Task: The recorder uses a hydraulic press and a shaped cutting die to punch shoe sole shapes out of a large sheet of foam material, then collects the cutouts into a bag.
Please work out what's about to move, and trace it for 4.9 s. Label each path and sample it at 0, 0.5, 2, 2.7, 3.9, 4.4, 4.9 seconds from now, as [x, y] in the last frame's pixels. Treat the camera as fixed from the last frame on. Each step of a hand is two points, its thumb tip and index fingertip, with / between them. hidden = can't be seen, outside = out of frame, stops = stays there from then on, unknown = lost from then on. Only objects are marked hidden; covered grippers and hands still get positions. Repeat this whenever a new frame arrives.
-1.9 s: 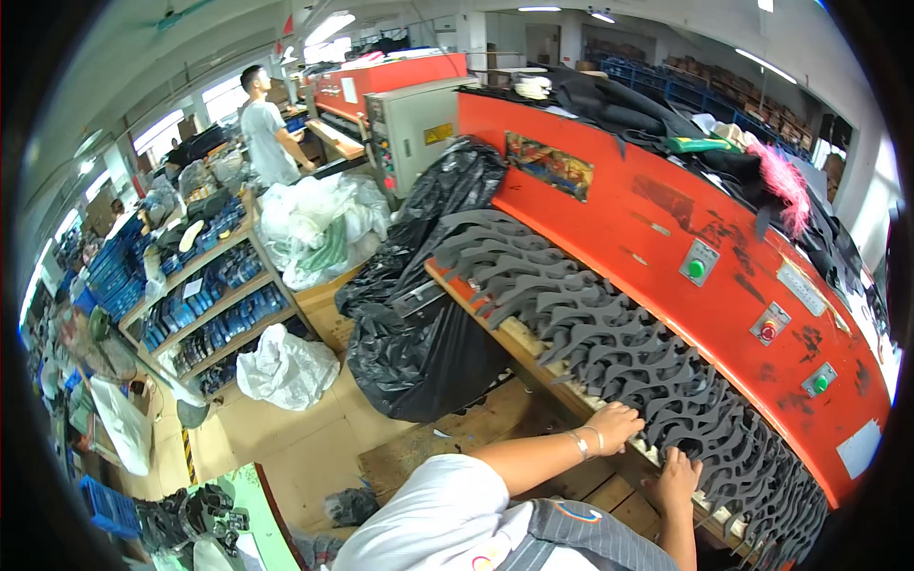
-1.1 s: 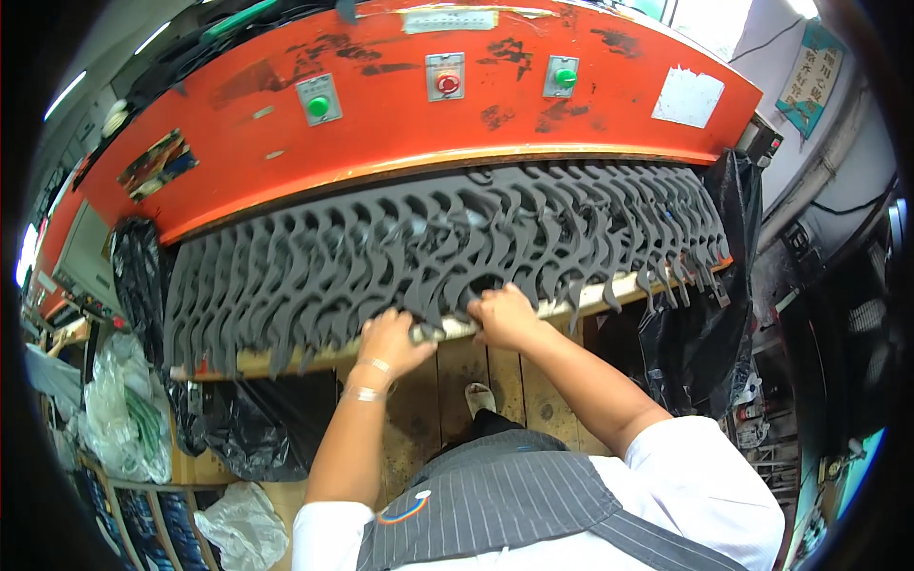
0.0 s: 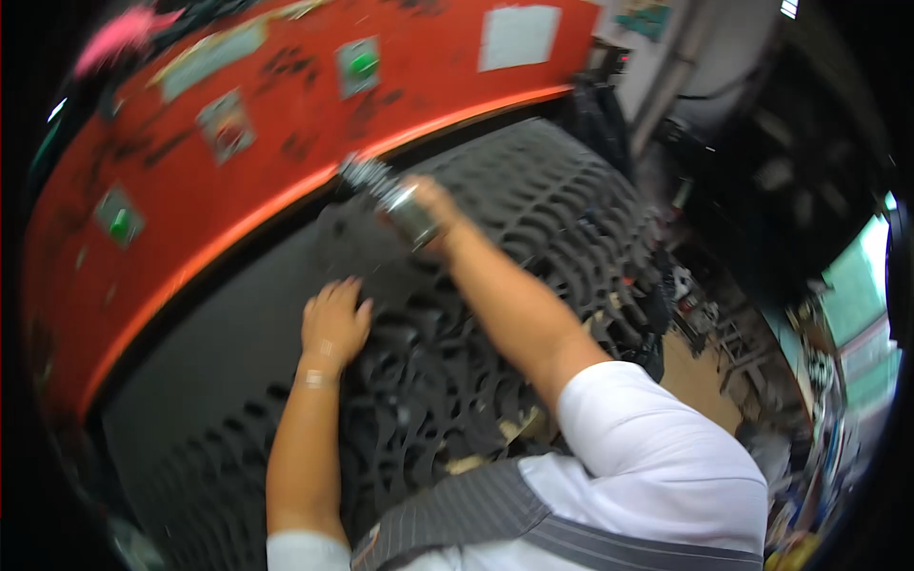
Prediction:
curved metal cutting die: [388, 200] [316, 282] hidden hidden [287, 375] [319, 323] [322, 330]
large grey perforated foam sheet: [414, 314] [414, 314] [414, 314] [358, 470] [308, 429] [308, 429] [320, 407]
sliding press cutting board: [500, 435] [500, 435] [500, 435] [425, 524] [472, 476] stops
left hand: [368, 304]/[356, 281] [307, 311]/[291, 292] [253, 492]/[267, 522] outside [345, 470]/[335, 451] [329, 349]/[322, 347] [201, 496]/[201, 499]
right hand: [400, 189]/[387, 195] [322, 313]/[317, 292] [419, 252]/[437, 165] outside/[464, 559] [337, 367]/[330, 346] [355, 321]/[359, 310] [350, 330]/[352, 314]

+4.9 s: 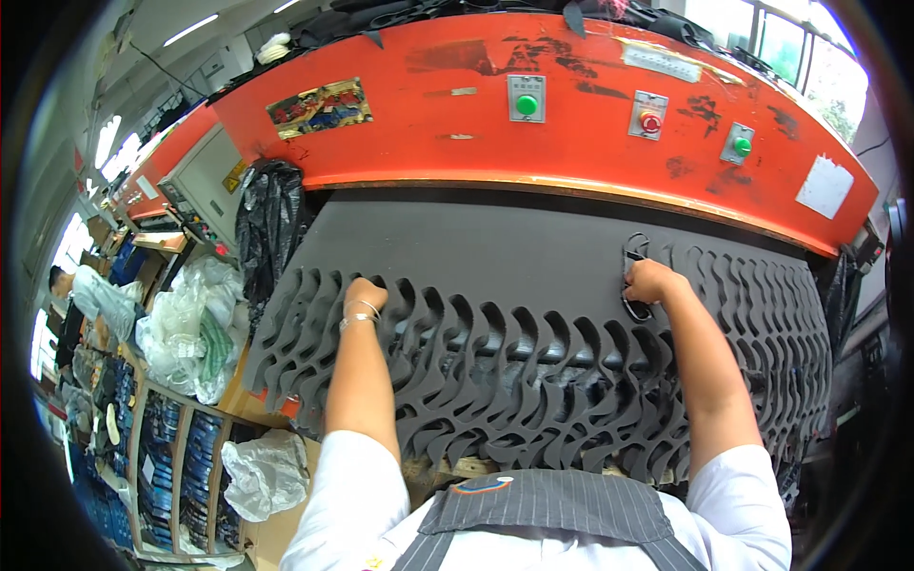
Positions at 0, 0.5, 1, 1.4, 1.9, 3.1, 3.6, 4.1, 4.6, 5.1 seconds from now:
curved metal cutting die: [636, 278] [638, 267] [673, 253] [685, 250] [737, 271] [637, 234] [647, 279] hidden hidden hidden
large grey perforated foam sheet: [543, 328] [541, 338] [542, 336] [571, 364] [571, 364] [571, 364] [571, 364] [571, 364] [571, 364] [638, 328]
sliding press cutting board: [595, 457] [595, 457] [595, 457] [595, 457] [595, 457] [595, 457] [595, 457] [595, 457] [595, 457] [680, 428]
curved grey foam cutout: hidden hidden [640, 262] [650, 249] [622, 276] [586, 264] [531, 211] [571, 300] [616, 444] hidden
left hand: [379, 291]/[370, 292] [372, 284]/[362, 288] [372, 282]/[358, 283] [478, 259]/[466, 229] [630, 287]/[628, 271] [598, 275]/[595, 271] [557, 210]/[549, 203] [538, 311]/[560, 270] [591, 454]/[569, 433] [546, 472]/[535, 434]
right hand: [629, 298]/[634, 291] [633, 287]/[629, 282] [668, 265]/[660, 268] [667, 282]/[662, 283] [712, 316]/[708, 317] [614, 295]/[621, 266] [765, 231]/[780, 217] [716, 317]/[740, 285] [646, 470]/[655, 431] unknown

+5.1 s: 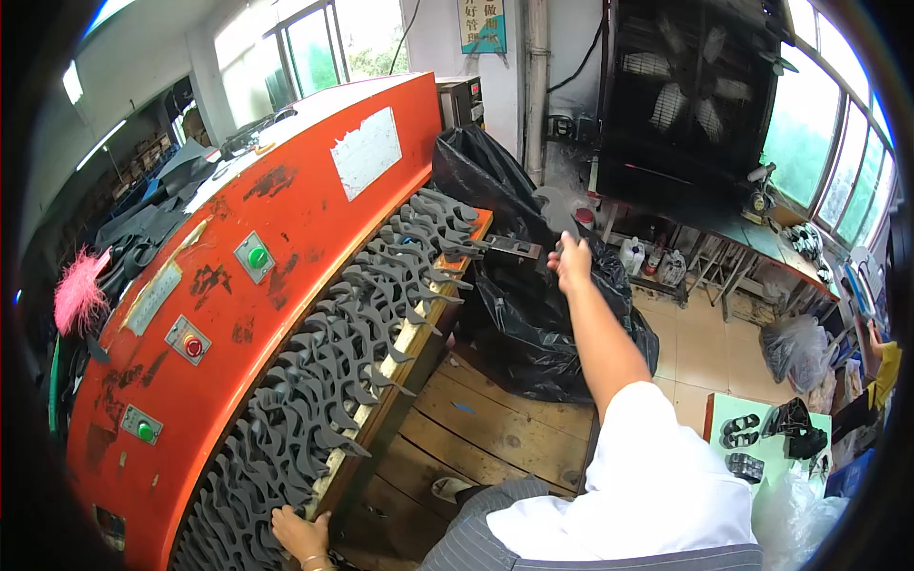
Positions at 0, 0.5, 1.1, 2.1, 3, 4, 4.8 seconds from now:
curved metal cutting die: hidden hidden [212, 380] [192, 399] [196, 387] hidden hidden
large grey perforated foam sheet: [321, 371] [329, 403] [312, 438] [312, 438] [312, 438] [312, 438] [335, 487]
sliding press cutting board: [368, 407] [365, 435] [370, 493] [370, 493] [370, 493] [370, 493] [391, 518]
stack of grey foam cutouts: hidden hidden hidden [177, 452] [210, 423] [311, 550] outside
left hand: [326, 519]/[291, 514] [319, 512]/[294, 511] [277, 521]/[277, 515] [178, 442]/[177, 436] [212, 421]/[209, 411] [330, 565]/[313, 562] outside
right hand: [565, 231]/[564, 236] [465, 198]/[473, 197] [232, 399]/[234, 384] [220, 426]/[220, 407] [232, 413]/[217, 392] [348, 532]/[339, 512] [421, 558]/[400, 545]

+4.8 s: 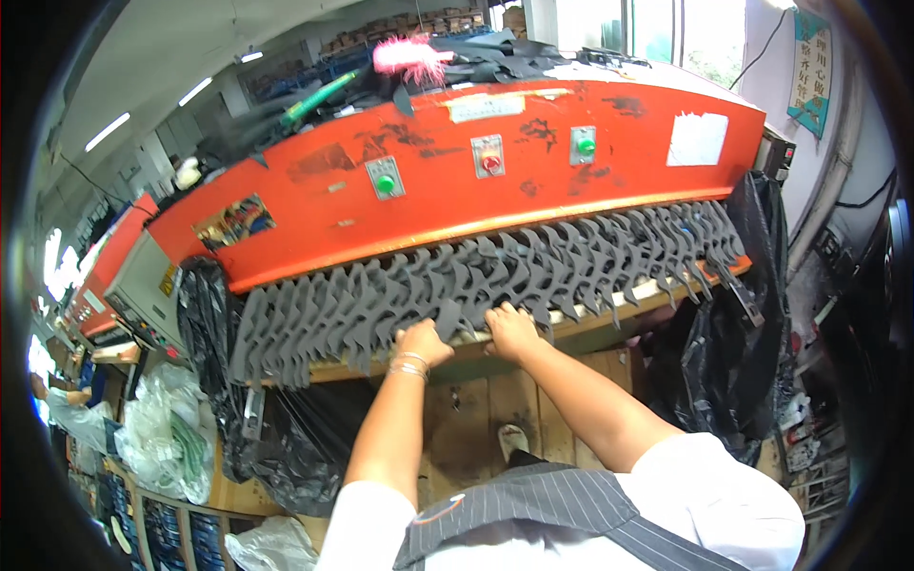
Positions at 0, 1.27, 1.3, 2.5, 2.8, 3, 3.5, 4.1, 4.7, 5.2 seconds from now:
large grey perforated foam sheet: [486, 283] [474, 246] [474, 246] [474, 246] [474, 246] [474, 246] [474, 246] [474, 246] [545, 234] [555, 234]
sliding press cutting board: [493, 337] hidden hidden hidden hidden hidden [477, 186] [477, 186] [561, 230] [588, 229]
stack of grey foam cutouts: [447, 321] [439, 185] [442, 184] [428, 195] [431, 194] [427, 191] [409, 137] [439, 182] [710, 199] [746, 171]
left hand: [444, 349]/[430, 332] [444, 171]/[448, 176] [446, 168]/[451, 174] [431, 195]/[435, 194] [433, 195]/[438, 192] [430, 193]/[432, 190] [416, 144]/[413, 139] [443, 181]/[445, 179] [462, 240]/[448, 246] [476, 228]/[457, 240]
right hand: [489, 351]/[493, 322] [464, 190]/[467, 184] [459, 193]/[462, 184] [450, 209]/[451, 195] [450, 207]/[452, 195] [448, 200]/[453, 182] [549, 101]/[575, 94] [437, 204]/[446, 203] [693, 207]/[701, 213] [754, 153]/[756, 170]

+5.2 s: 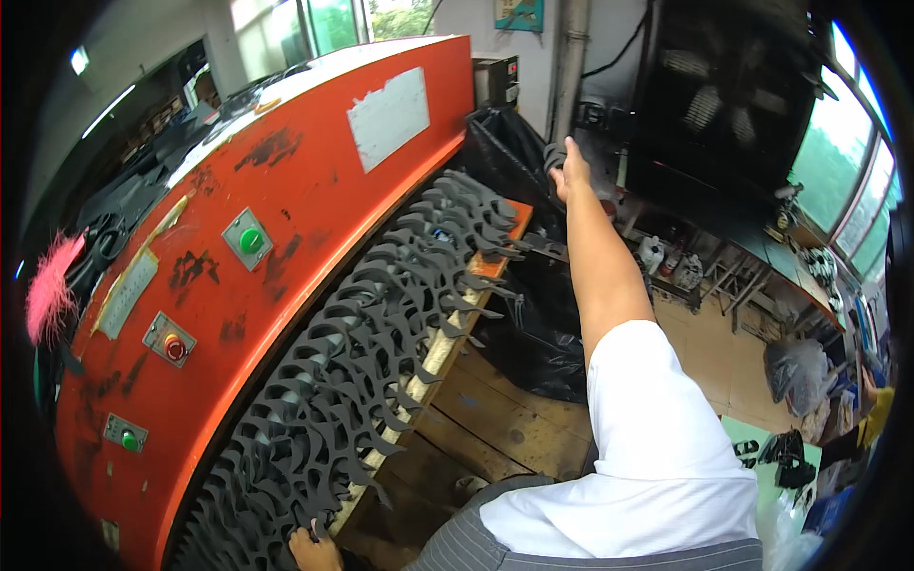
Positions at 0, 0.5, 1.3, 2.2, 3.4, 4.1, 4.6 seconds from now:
curved metal cutting die: hidden [213, 452] [202, 509] [189, 454] hidden hidden hidden
large grey perforated foam sheet: [343, 364] [303, 443] [275, 450] [275, 450] [275, 450] [290, 464] [278, 464]
sliding press cutting board: [407, 407] [355, 507] hidden hidden [332, 567] [358, 564] [344, 569]
stack of grey foam cutouts: hidden hidden hidden [198, 473] outside outside outside
left hand: [315, 521]/[310, 534] [333, 532]/[327, 543] [196, 506]/[195, 486] [203, 479]/[207, 468] outside outside outside
right hand: [567, 136]/[564, 149] [230, 392]/[225, 370] [238, 518]/[223, 496] [228, 477]/[209, 454] [262, 503]/[252, 482] outside/[340, 570] outside/[330, 564]

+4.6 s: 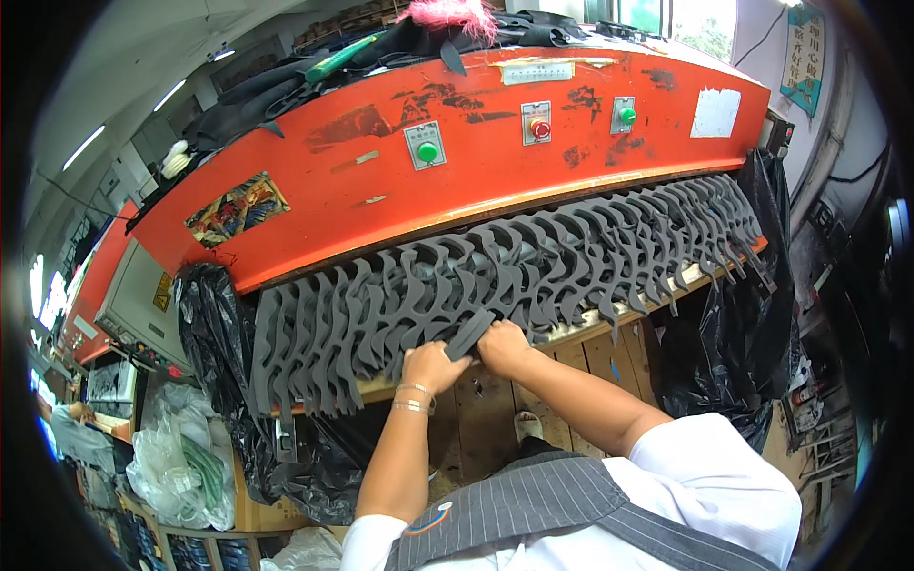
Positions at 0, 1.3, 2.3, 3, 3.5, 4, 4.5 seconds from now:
curved metal cutting die: hidden [416, 246] [440, 194] hidden hidden hidden hidden
large grey perforated foam sheet: [493, 274] [493, 254] [493, 254] [493, 254] [493, 254] [493, 254] [479, 307]
sliding press cutting board: [514, 343] hidden hidden [513, 357] [513, 357] [513, 357] [487, 367]
stack of grey foam cutouts: [468, 335] [391, 234] [417, 211] [419, 159] [396, 181] [395, 328] [406, 354]
left hand: [471, 360]/[446, 356] [412, 258]/[409, 244] [421, 219]/[423, 209] [441, 175]/[435, 159] [410, 193]/[405, 180] [403, 347]/[391, 335] [414, 375]/[403, 377]
right hand: [487, 362]/[488, 345] [426, 282]/[422, 268] [447, 229]/[446, 210] [580, 89]/[592, 84] [577, 127]/[598, 108] [474, 358]/[475, 332] [477, 394]/[476, 359]

